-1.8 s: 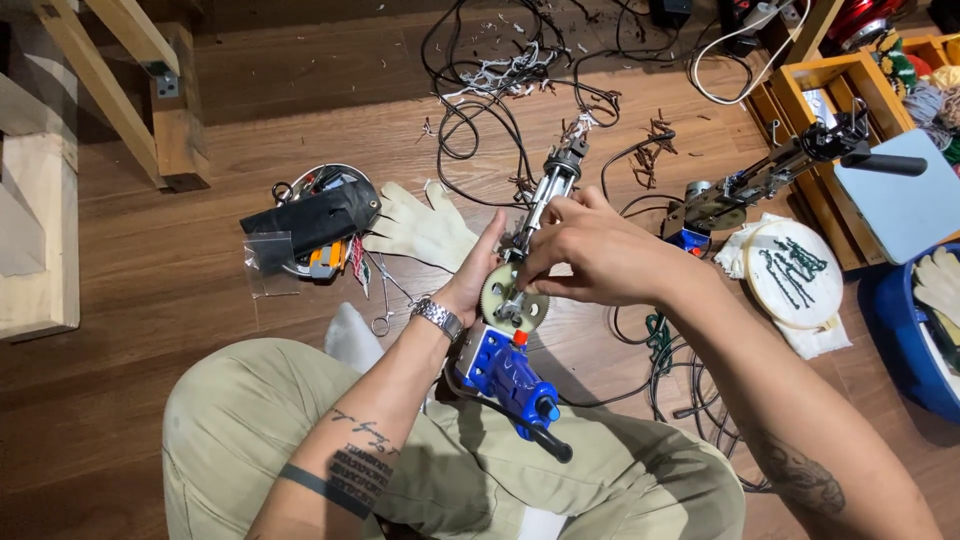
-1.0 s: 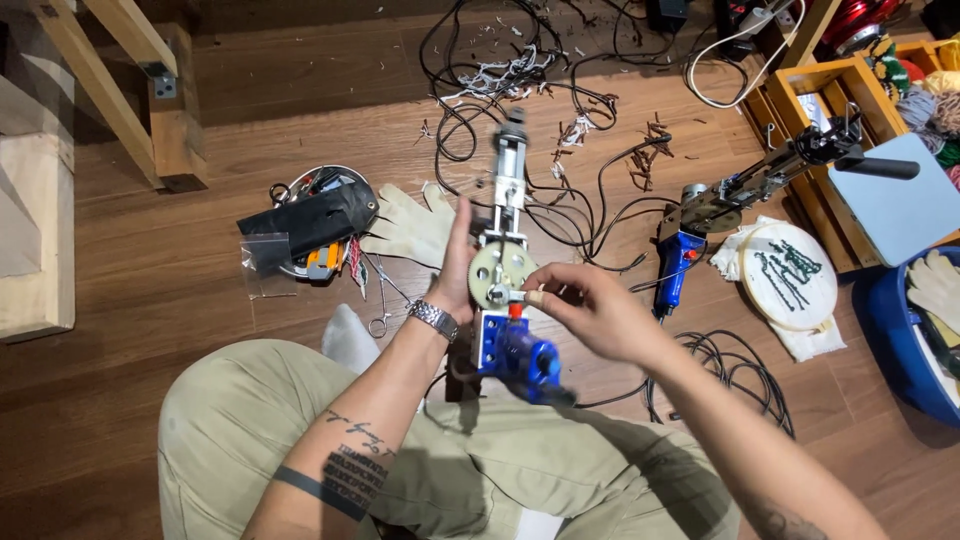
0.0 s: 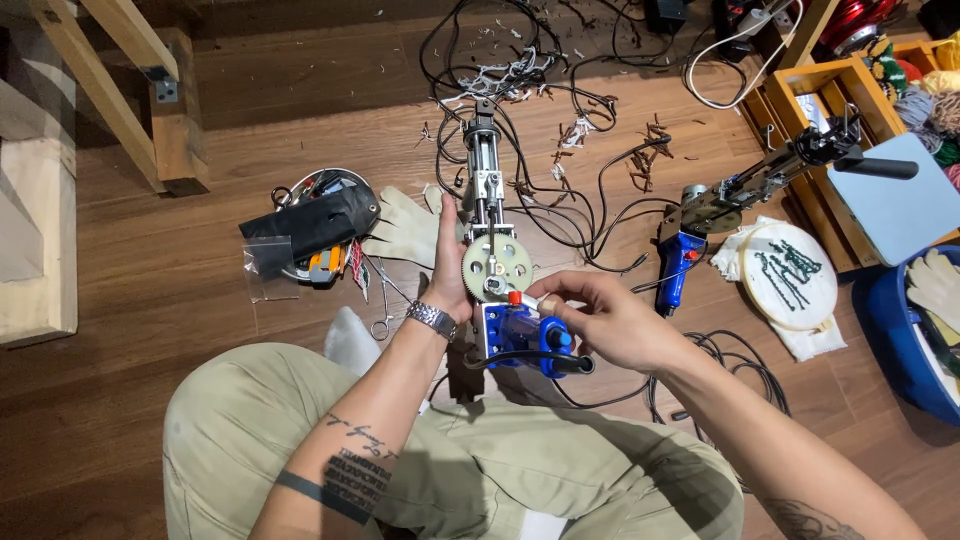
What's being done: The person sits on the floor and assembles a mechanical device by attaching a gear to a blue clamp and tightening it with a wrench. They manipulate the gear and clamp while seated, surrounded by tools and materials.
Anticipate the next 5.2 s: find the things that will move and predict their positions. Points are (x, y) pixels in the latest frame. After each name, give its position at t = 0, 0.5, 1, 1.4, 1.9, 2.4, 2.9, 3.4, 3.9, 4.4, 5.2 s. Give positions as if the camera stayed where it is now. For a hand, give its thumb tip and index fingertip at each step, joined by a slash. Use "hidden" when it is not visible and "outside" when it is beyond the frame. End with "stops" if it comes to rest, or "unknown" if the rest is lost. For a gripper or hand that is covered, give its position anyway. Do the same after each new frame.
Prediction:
blue-handled tufting gun with pale gear: (494, 255) (499, 258) (512, 285) (520, 301) (506, 263) (501, 260) (510, 281) (519, 296) (520, 293) (490, 252) (517, 291)
small silver wrench: (531, 301) (539, 289) (523, 290) (519, 295) (531, 298) (532, 300) (522, 282) (516, 292) (523, 292) stops
left hand: (444, 206)/(509, 232) (459, 207)/(516, 235) (493, 231)/(540, 262) (509, 209)/(556, 258) (470, 210)/(526, 240) (458, 209)/(517, 234) (490, 218)/(541, 250) (505, 214)/(552, 251) (505, 229)/(546, 267) (441, 201)/(501, 223) (500, 227)/(539, 265)
right hand: (546, 301)/(529, 295) (556, 291)/(537, 285) (534, 287)/(531, 285) (521, 298)/(537, 292) (532, 302)/(529, 298) (548, 306)/(536, 299) (532, 273)/(528, 273) (520, 286)/(523, 288) (526, 285)/(525, 287) (544, 285)/(546, 308) (524, 297)/(547, 274)

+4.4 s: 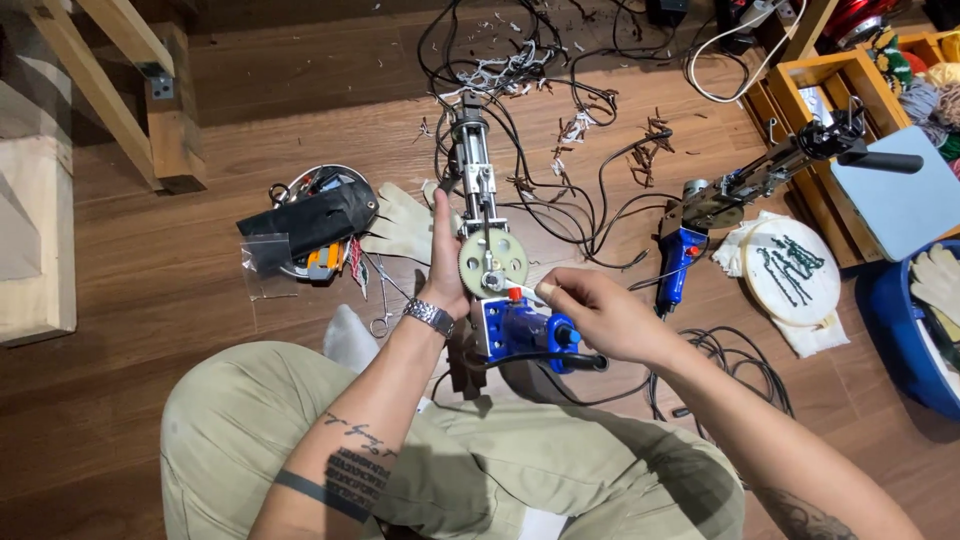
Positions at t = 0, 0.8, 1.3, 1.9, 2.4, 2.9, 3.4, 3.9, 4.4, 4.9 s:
blue-handled tufting gun with pale gear: (490, 251) (518, 290) (522, 300) (510, 268) stops
small silver wrench: (528, 293) (525, 289) (520, 297) (535, 295) (536, 291) (546, 318) (551, 297) (545, 298) stops
left hand: (441, 198)/(501, 221) (500, 225)/(540, 263) (520, 220)/(553, 263) (477, 205)/(531, 239) (472, 203)/(528, 234) (464, 204)/(524, 232) (470, 208)/(526, 241) (478, 196)/(513, 208) (481, 194)/(520, 216) (481, 195)/(510, 212)
right hand: (545, 284)/(547, 307) (525, 296)/(548, 272) (519, 302)/(526, 273) (545, 291)/(561, 308) (542, 288)/(572, 298) (547, 303)/(549, 340) (556, 304)/(556, 301) (566, 305)/(576, 306) (591, 307)/(571, 302) (586, 317)/(559, 306)

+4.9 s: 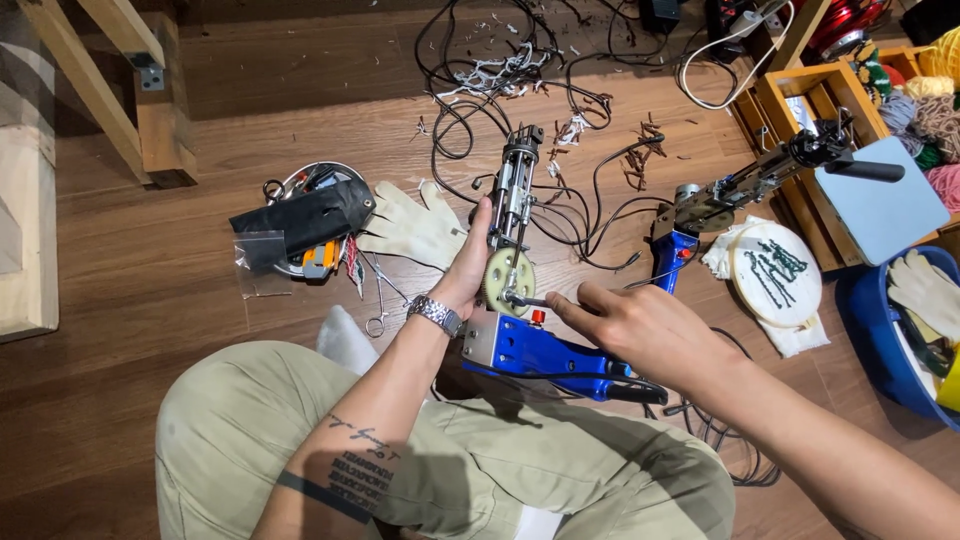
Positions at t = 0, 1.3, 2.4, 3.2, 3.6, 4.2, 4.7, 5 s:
blue-handled tufting gun with pale gear: (510, 267) (496, 244) stops
small silver wrench: (546, 303) (557, 284) stops
left hand: (484, 196)/(510, 213) (470, 191)/(475, 225) (472, 191)/(474, 225) (471, 189)/(467, 220) (470, 189)/(470, 222) (477, 189)/(469, 215) stops
right hand: (587, 317)/(561, 306) (575, 298)/(556, 269) (574, 311)/(557, 281) (573, 307)/(561, 284) (573, 307)/(560, 283) (571, 300)/(563, 305) (565, 302)/(565, 287) (568, 295)/(565, 283)

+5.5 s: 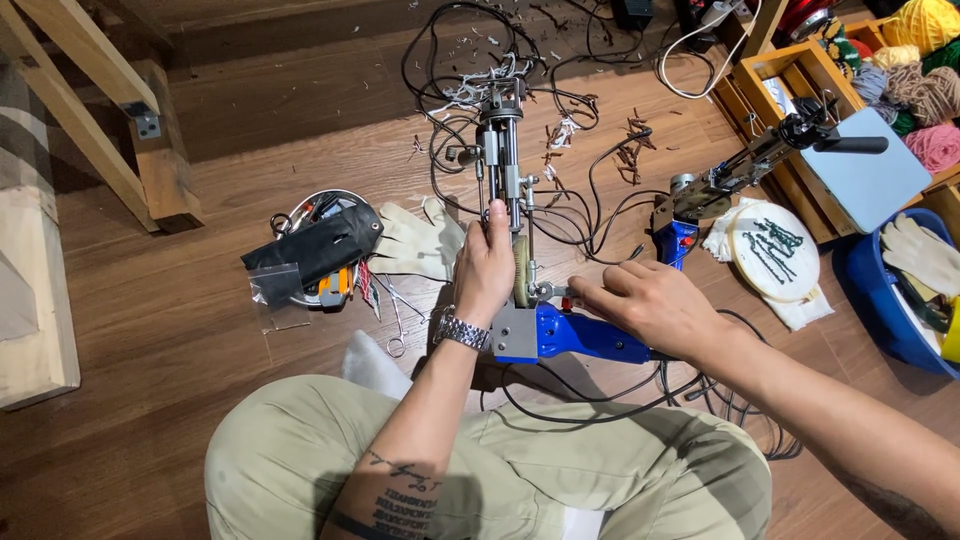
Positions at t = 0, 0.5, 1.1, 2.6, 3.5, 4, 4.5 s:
right hand: (583, 298)/(574, 283) (584, 303)/(577, 298) (593, 301)/(593, 291) (575, 295)/(586, 330) (585, 306)/(569, 289) stops

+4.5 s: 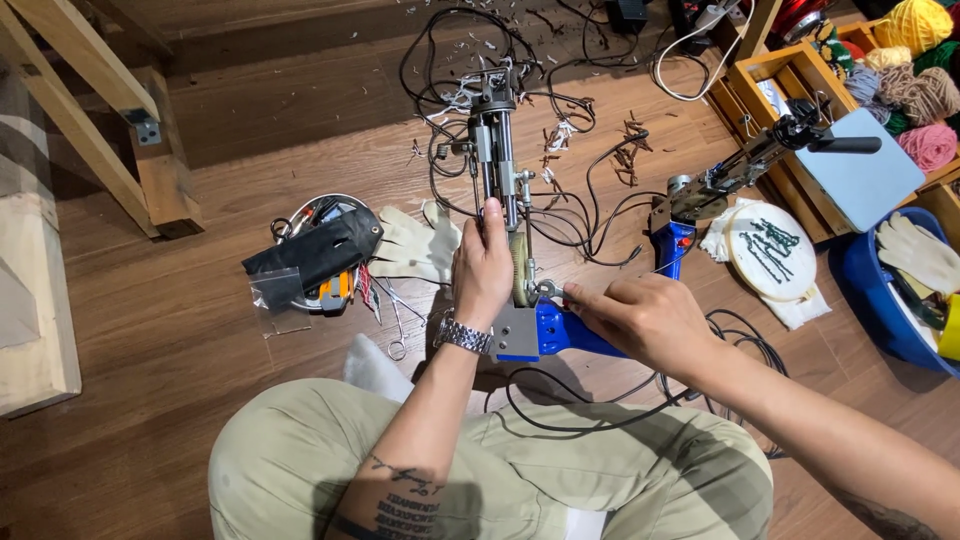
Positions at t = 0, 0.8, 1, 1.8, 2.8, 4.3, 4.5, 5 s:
left hand: (492, 202)/(478, 225) (490, 202)/(479, 226) (491, 201)/(478, 226) (496, 200)/(493, 220) (500, 198)/(477, 223) (493, 203)/(483, 228) (493, 201)/(478, 223) (502, 204)/(505, 224)

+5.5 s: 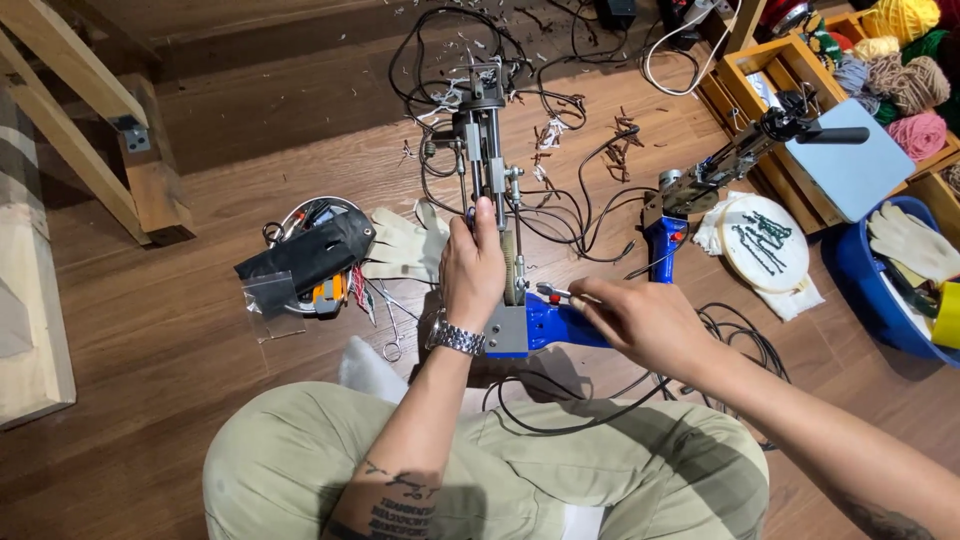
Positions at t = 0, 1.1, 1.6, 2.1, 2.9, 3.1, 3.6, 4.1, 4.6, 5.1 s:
right hand: (585, 306)/(571, 295) (573, 301)/(570, 294) (572, 304)/(559, 291) (574, 302)/(573, 300) (560, 295)/(595, 321) (556, 286)/(594, 322) (581, 302)/(570, 280) (580, 299)/(566, 291) (578, 300)/(568, 293) (577, 305)/(578, 304)

